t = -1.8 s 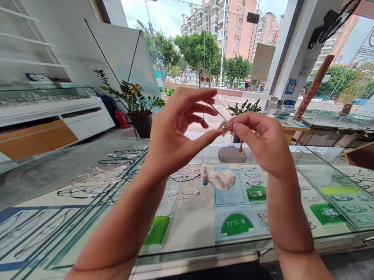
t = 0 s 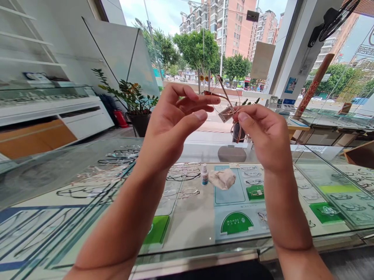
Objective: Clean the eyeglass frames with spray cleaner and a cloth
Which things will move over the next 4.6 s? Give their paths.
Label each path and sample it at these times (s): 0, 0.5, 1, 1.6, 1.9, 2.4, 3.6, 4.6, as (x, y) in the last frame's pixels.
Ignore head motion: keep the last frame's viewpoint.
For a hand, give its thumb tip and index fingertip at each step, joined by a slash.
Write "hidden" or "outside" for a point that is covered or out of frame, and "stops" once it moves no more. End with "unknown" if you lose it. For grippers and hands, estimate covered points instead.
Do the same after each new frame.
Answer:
rose-gold round eyeglasses: (231, 109) (216, 109) (215, 117) (191, 161) (191, 167) (192, 168) hidden hidden
black thin-framed eyeglasses: (183, 177) (183, 177) (183, 177) (183, 177) (183, 177) (183, 177) (199, 166) (221, 170)
left hand: (212, 110)/(203, 102) (227, 122)/(223, 127) (217, 121)/(211, 126) (186, 159)/(184, 162) (180, 178)/(179, 179) (182, 180)/(181, 181) (198, 158)/(193, 158) (225, 164)/(217, 166)
right hand: (238, 113)/(231, 118) (226, 118)/(218, 124) (220, 129)/(213, 128) (218, 162)/(222, 167) (234, 152)/(234, 164) (236, 154)/(235, 163) (231, 153)/(232, 162) (221, 169)/(225, 167)

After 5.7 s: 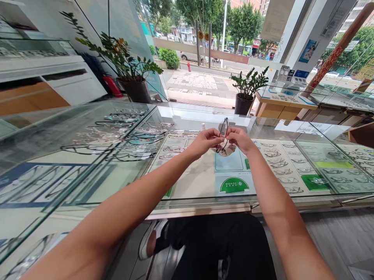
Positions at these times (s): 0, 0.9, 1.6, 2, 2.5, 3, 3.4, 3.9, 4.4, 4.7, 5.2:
black thin-framed eyeglasses: (224, 136) (222, 135) (222, 131) (218, 127) (219, 128) (225, 126) (227, 125) (229, 126) (231, 126) (231, 125) (229, 128)
small spray cleaner bottle: (203, 128) (203, 128) (203, 128) (203, 128) (203, 128) (203, 128) (203, 128) (203, 128) (203, 128) (203, 128) (208, 136)
left hand: (226, 139)/(220, 138) (227, 139)/(218, 139) (227, 136)/(218, 137) (225, 132)/(215, 132) (226, 134)/(216, 133) (225, 135)/(221, 135) (223, 133)/(224, 132) (201, 118)/(201, 117) (195, 137)/(197, 137) (193, 145)/(197, 139) (213, 141)/(206, 134)
right hand: (226, 137)/(229, 137) (225, 129)/(236, 119) (234, 136)/(236, 114) (233, 135)/(228, 126) (225, 131)/(224, 134) (217, 141)/(213, 133) (212, 138)/(212, 134) (219, 127)/(219, 118) (226, 124)/(222, 122) (225, 125)/(222, 123) (224, 127)/(219, 127)

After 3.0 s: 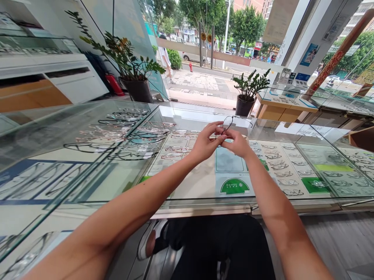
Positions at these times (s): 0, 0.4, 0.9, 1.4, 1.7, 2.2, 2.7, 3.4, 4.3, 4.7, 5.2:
black thin-framed eyeglasses: (227, 127) (229, 126) (231, 127) (233, 127) (233, 127) (231, 129) (229, 132) (227, 134) (227, 134) (227, 135) (225, 138)
small spray cleaner bottle: (207, 137) (207, 137) (207, 137) (207, 137) (207, 137) (210, 137) (209, 136) (159, 95) (165, 97) (174, 101) (182, 102)
left hand: (227, 136)/(223, 136) (225, 134)/(226, 133) (204, 119)/(204, 118) (197, 138)/(198, 138) (194, 145)/(199, 140) (215, 142)/(208, 135) (209, 139)/(208, 139) (171, 94)/(167, 102) (177, 98)/(175, 103) (185, 101)/(181, 109) (193, 105)/(185, 112)
right hand: (219, 142)/(215, 134) (214, 139)/(213, 135) (221, 128)/(221, 119) (228, 126)/(224, 123) (227, 126)/(223, 124) (225, 129)/(221, 128) (221, 134)/(218, 137) (222, 134)/(218, 137) (221, 135)/(218, 140) (220, 136)/(219, 142) (218, 140)/(222, 149)

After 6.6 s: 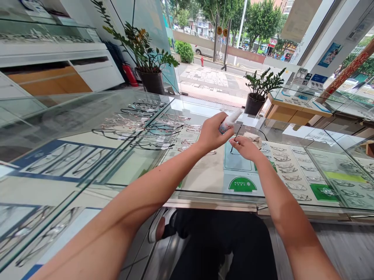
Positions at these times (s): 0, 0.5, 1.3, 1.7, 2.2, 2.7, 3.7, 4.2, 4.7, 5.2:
black thin-framed eyeglasses: (237, 138) (236, 137) (237, 137) (237, 137) (236, 137) (247, 133) (240, 133) (242, 130) (248, 125) (252, 125)
small spray cleaner bottle: (230, 121) (229, 121) (228, 122) (228, 122) (230, 123) (236, 132) (218, 119) (222, 131) stops
left hand: (230, 127)/(225, 126) (228, 127)/(224, 126) (228, 127)/(224, 126) (228, 128)/(224, 126) (230, 129)/(225, 128) (235, 139)/(231, 137) (224, 126)/(219, 123) (227, 138)/(225, 132) stops
right hand: (229, 140)/(230, 146) (230, 140)/(230, 145) (229, 140)/(229, 145) (229, 140)/(229, 145) (229, 140)/(229, 145) (229, 143)/(227, 145) (233, 135)/(231, 141) (236, 131)/(231, 136) (244, 122)/(234, 125) (249, 119)/(236, 124)

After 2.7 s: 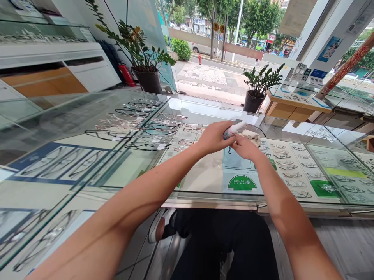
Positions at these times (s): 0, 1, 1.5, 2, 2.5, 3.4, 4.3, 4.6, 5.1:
black thin-framed eyeglasses: (245, 131) (238, 131) (240, 127) (246, 122) (250, 122) (253, 123) (241, 135) (242, 132) (244, 129)
small spray cleaner bottle: (234, 130) (216, 117) (220, 130) (221, 130) (221, 130) (221, 130) (223, 133) (223, 133) (219, 132)
left hand: (233, 137)/(229, 135) (222, 124)/(217, 121) (225, 136)/(223, 130) (225, 139)/(224, 132) (225, 139)/(224, 131) (226, 137)/(224, 131) (240, 141)/(240, 120) (238, 138)/(234, 114) (222, 136)/(218, 135)
right hand: (228, 141)/(226, 143) (231, 133)/(229, 139) (234, 128)/(229, 134) (242, 119)/(232, 123) (247, 116)/(234, 122) (256, 113)/(243, 118) (248, 137)/(241, 152) (248, 134)/(240, 147) (256, 133)/(249, 147)

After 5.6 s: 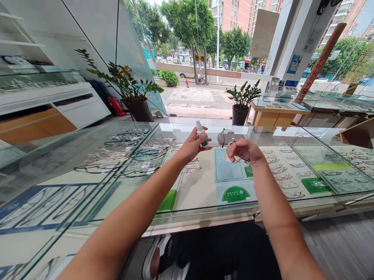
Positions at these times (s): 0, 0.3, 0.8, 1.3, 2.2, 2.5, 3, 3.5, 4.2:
small spray cleaner bottle: (202, 135) (195, 141) (197, 144) (199, 145) (207, 146) (207, 145) (207, 142) (208, 141) (205, 146)
left hand: (209, 134)/(206, 131) (185, 117)/(194, 143) (191, 118)/(198, 145) (195, 119)/(202, 144) (212, 134)/(206, 151) (215, 140)/(206, 156) (222, 145)/(214, 159) (212, 144)/(207, 142) (209, 142)/(204, 135)
right hand: (235, 143)/(230, 156) (230, 142)/(225, 154) (229, 144)/(224, 155) (228, 143)/(223, 155) (224, 147)/(220, 159) (223, 150)/(219, 162) (222, 141)/(216, 149) (226, 137)/(218, 144) (227, 140)/(222, 151)

